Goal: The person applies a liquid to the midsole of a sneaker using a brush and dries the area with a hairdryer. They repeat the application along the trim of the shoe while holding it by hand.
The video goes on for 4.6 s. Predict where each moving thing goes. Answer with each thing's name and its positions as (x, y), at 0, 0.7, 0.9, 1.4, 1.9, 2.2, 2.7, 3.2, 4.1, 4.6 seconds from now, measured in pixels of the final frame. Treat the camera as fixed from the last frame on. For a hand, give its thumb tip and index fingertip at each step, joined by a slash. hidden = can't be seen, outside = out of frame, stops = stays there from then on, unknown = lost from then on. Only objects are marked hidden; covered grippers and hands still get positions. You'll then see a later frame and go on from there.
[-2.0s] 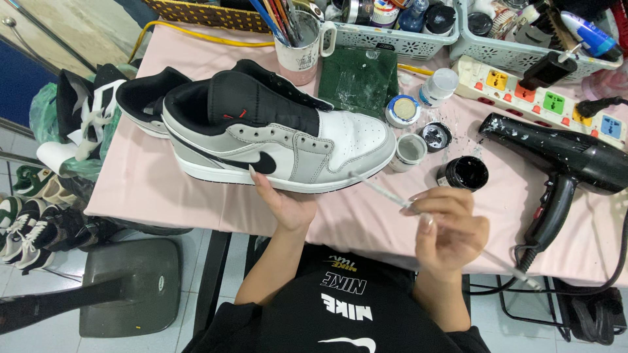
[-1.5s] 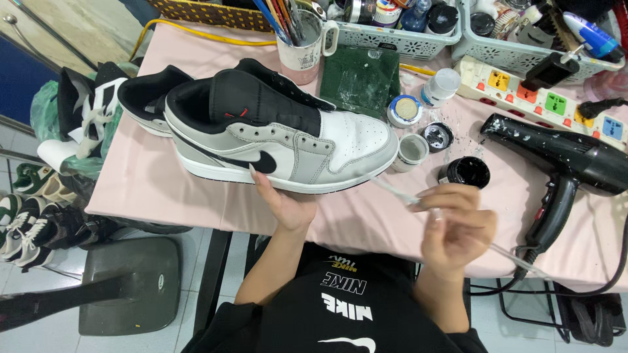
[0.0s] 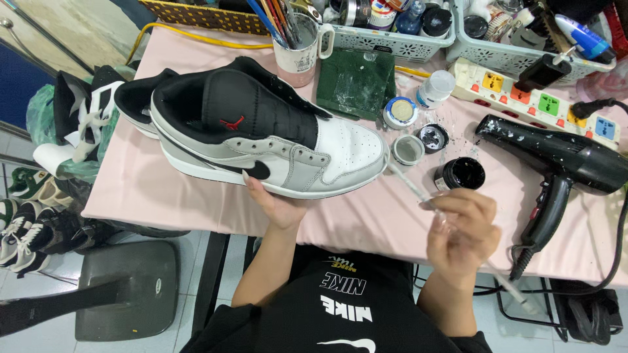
long thin paintbrush: (459, 235) (485, 227) (471, 230) (438, 236) (439, 225) (444, 224) (431, 220) (449, 226) (452, 236) (458, 233)
left hand: (248, 180)/(264, 141) (245, 170)/(260, 136) (240, 167)/(259, 132) (239, 168)/(256, 133) (243, 171)/(255, 136) (243, 171)/(255, 137) (244, 172)/(256, 138) (235, 165)/(250, 130) (235, 159)/(253, 125) (234, 157)/(251, 124)
right hand: (439, 206)/(454, 211) (470, 205)/(491, 216) (458, 212)/(480, 220) (424, 219)/(441, 222) (425, 208)/(442, 210) (427, 210)/(444, 211) (417, 206)/(434, 206) (432, 212)/(453, 213) stops

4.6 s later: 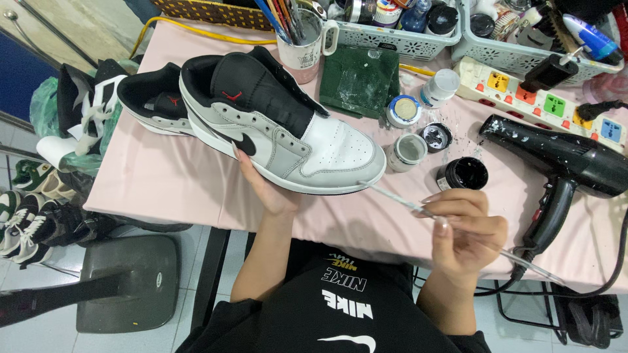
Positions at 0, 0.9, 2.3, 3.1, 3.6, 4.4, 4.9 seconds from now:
long thin paintbrush: (461, 232) (488, 230) (443, 157) (479, 200) (468, 241) (453, 247) (489, 220)
right hand: (434, 214)/(456, 215) (458, 202)/(484, 203) (426, 161)/(430, 154) (470, 192)/(481, 194) (441, 211)/(459, 216) (426, 218)/(438, 221) (459, 197)/(478, 197)

